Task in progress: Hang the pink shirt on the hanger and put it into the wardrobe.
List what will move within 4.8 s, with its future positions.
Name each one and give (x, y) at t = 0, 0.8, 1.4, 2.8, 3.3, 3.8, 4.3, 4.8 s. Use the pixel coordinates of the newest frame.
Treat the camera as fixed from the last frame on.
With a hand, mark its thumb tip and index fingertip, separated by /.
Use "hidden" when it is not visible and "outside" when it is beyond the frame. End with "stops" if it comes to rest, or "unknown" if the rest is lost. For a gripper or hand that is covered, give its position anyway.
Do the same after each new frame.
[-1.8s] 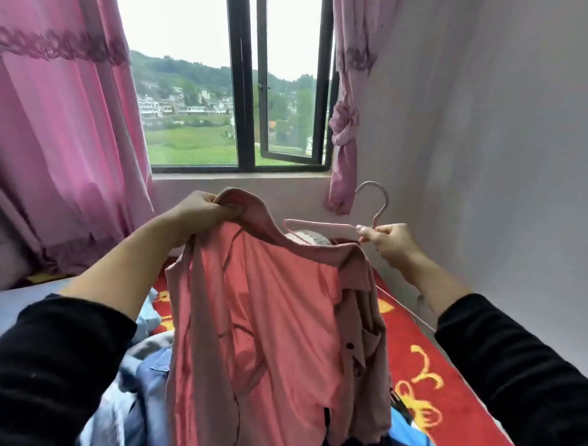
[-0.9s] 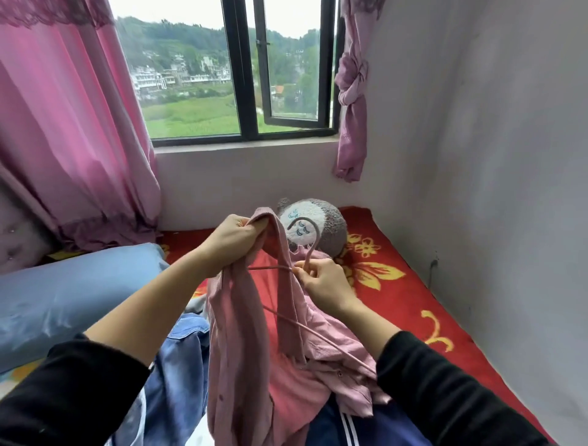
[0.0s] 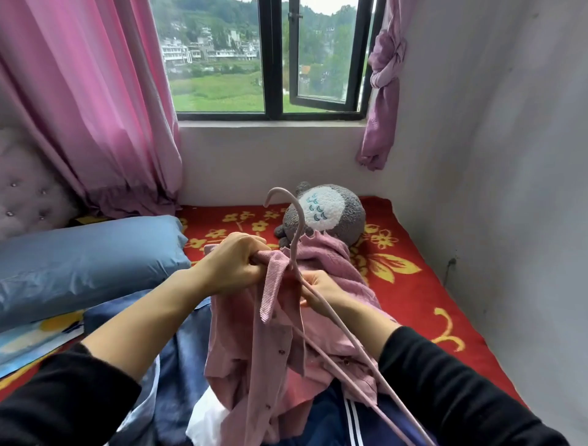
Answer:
pink shirt: (259, 354) (273, 343) (277, 335) (280, 394) outside hidden hidden hidden
pink hanger: (294, 269) (275, 255) (280, 247) (252, 61) hidden hidden hidden hidden
left hand: (265, 264)/(248, 265) (231, 263)/(226, 263) (231, 244)/(233, 246) outside unknown
right hand: (275, 285)/(290, 298) (369, 264)/(381, 267) (373, 260)/(369, 257) (375, 59)/(352, 91) unknown

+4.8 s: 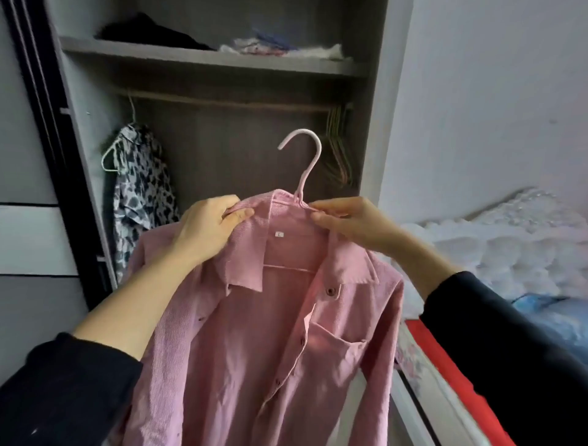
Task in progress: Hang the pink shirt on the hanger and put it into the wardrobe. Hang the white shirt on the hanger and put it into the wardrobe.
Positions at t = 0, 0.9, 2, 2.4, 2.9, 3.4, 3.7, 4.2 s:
pink shirt: (266, 331) (243, 241) (177, 162) (157, 171) (152, 182) (152, 182) (152, 182) hidden
pink hanger: (297, 208) (233, 171) (166, 112) (152, 123) (147, 101) hidden hidden hidden
pink hanger: hidden (330, 139) (330, 139) (330, 139) (330, 139) (330, 139) (329, 139) (316, 129)
left hand: (251, 207)/(227, 222) (217, 172)/(205, 183) (140, 99)/(148, 86) (132, 96)/(144, 87) (176, 106)/(177, 87) (264, 111)/(268, 96) (269, 118)/(272, 102) (269, 116)/(272, 101)
right hand: (315, 214)/(307, 211) (239, 171)/(244, 179) (170, 116)/(165, 117) (149, 128)/(149, 131) (196, 133)/(200, 130) (285, 143)/(290, 135) (324, 140)/(327, 129) (311, 128)/(312, 130)

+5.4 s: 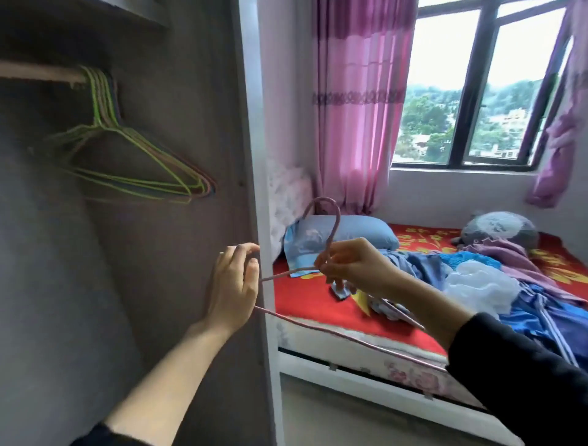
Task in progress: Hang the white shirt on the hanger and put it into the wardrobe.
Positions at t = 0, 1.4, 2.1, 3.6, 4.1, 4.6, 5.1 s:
pink hanger: (323, 274) outside (549, 279) (519, 274) (511, 280) (517, 287) (522, 286)
white shirt: (480, 287) (480, 287) (480, 287) (478, 292) (483, 299) (490, 306) (486, 293)
left hand: (252, 259)/(258, 248) (529, 283)/(528, 285) (508, 297)/(505, 300) (475, 282)/(465, 279) (503, 297)/(511, 297) (488, 285)/(482, 288) (521, 288)/(517, 286)
right hand: (321, 268)/(317, 269) outside (546, 275)/(538, 275) (515, 275)/(509, 271) (493, 278)/(499, 283) (507, 293)/(506, 293) (507, 283)/(508, 286)

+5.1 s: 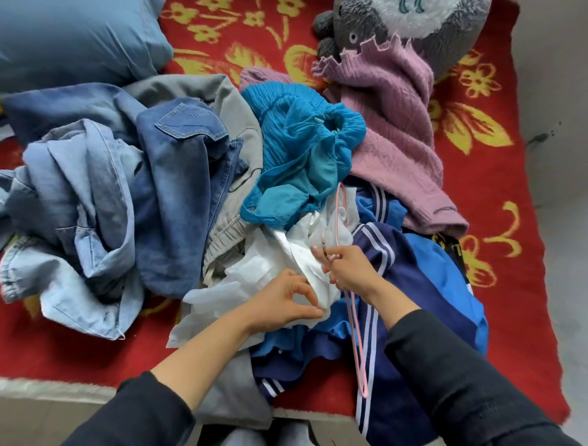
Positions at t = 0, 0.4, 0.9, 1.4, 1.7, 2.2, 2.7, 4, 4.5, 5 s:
pink hanger: (345, 271) (342, 304) (352, 311) (269, 238) (407, 116) hidden hidden (475, 70) (513, 150) hidden
white shirt: (271, 276) (276, 282) (285, 288) (221, 313) (221, 267) hidden outside (285, 232) (271, 245) (256, 273)
left hand: (325, 313)/(318, 311) (289, 284)/(289, 296) (260, 292)/(268, 296) (168, 364)/(185, 333) outside unknown
right hand: (319, 257)/(317, 270) (308, 297)/(308, 293) (324, 312)/(327, 323) (260, 251)/(276, 273) (363, 143)/(387, 158) unknown

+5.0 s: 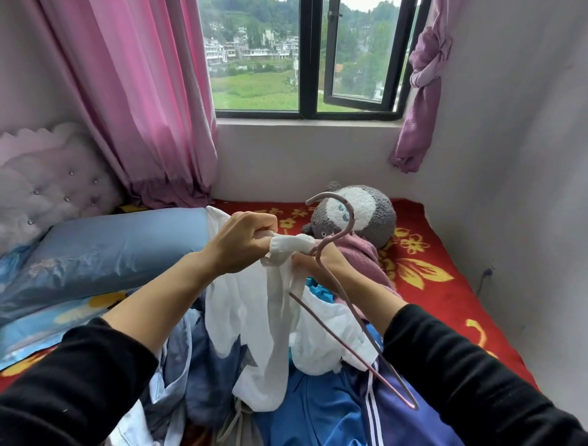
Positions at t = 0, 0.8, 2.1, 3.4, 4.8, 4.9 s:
pink hanger: (318, 262) (297, 251) (184, 191) hidden hidden hidden
white shirt: (271, 317) (276, 315) (231, 299) hidden hidden hidden
left hand: (271, 237)/(258, 242) (246, 235)/(223, 243) (129, 212)/(145, 212) unknown
right hand: (289, 259)/(281, 256) (331, 269)/(335, 269) (281, 223)/(251, 184) unknown

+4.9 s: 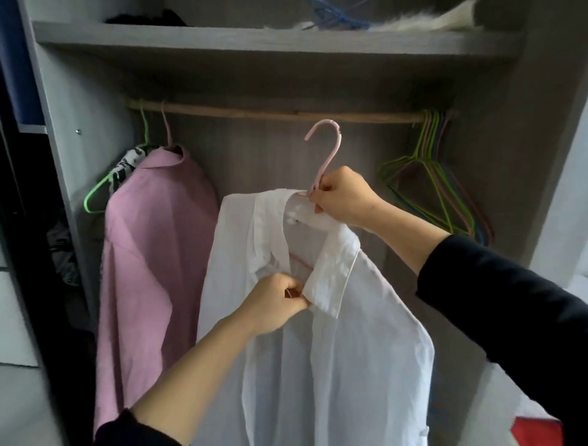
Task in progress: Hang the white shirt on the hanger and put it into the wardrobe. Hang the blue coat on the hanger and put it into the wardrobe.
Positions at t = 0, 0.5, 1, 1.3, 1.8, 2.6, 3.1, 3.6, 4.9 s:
pink hanger: (314, 198) (263, 149) (227, 137) (210, 138) (202, 151) (202, 151) hidden hidden hidden
white shirt: (317, 326) (284, 253) (240, 213) (217, 209) (237, 175) (237, 175) (237, 175) (237, 175) hidden
green hanger: (415, 162) (415, 162) (415, 162) (415, 162) (415, 162) (415, 162) (425, 166) (399, 148) hidden
left hand: (316, 299)/(310, 306) (219, 201)/(224, 197) (182, 123)/(181, 102) (176, 119)/(183, 97) (180, 117)/(183, 99) (325, 128)/(327, 105) (323, 117)/(326, 111) (323, 120)/(328, 109) outside
right hand: (313, 189)/(318, 206) (264, 148)/(266, 153) (225, 135)/(227, 139) (210, 139)/(212, 138) (207, 141)/(211, 152) (379, 165)/(387, 159) (415, 161)/(419, 151) (390, 139)/(388, 147) unknown

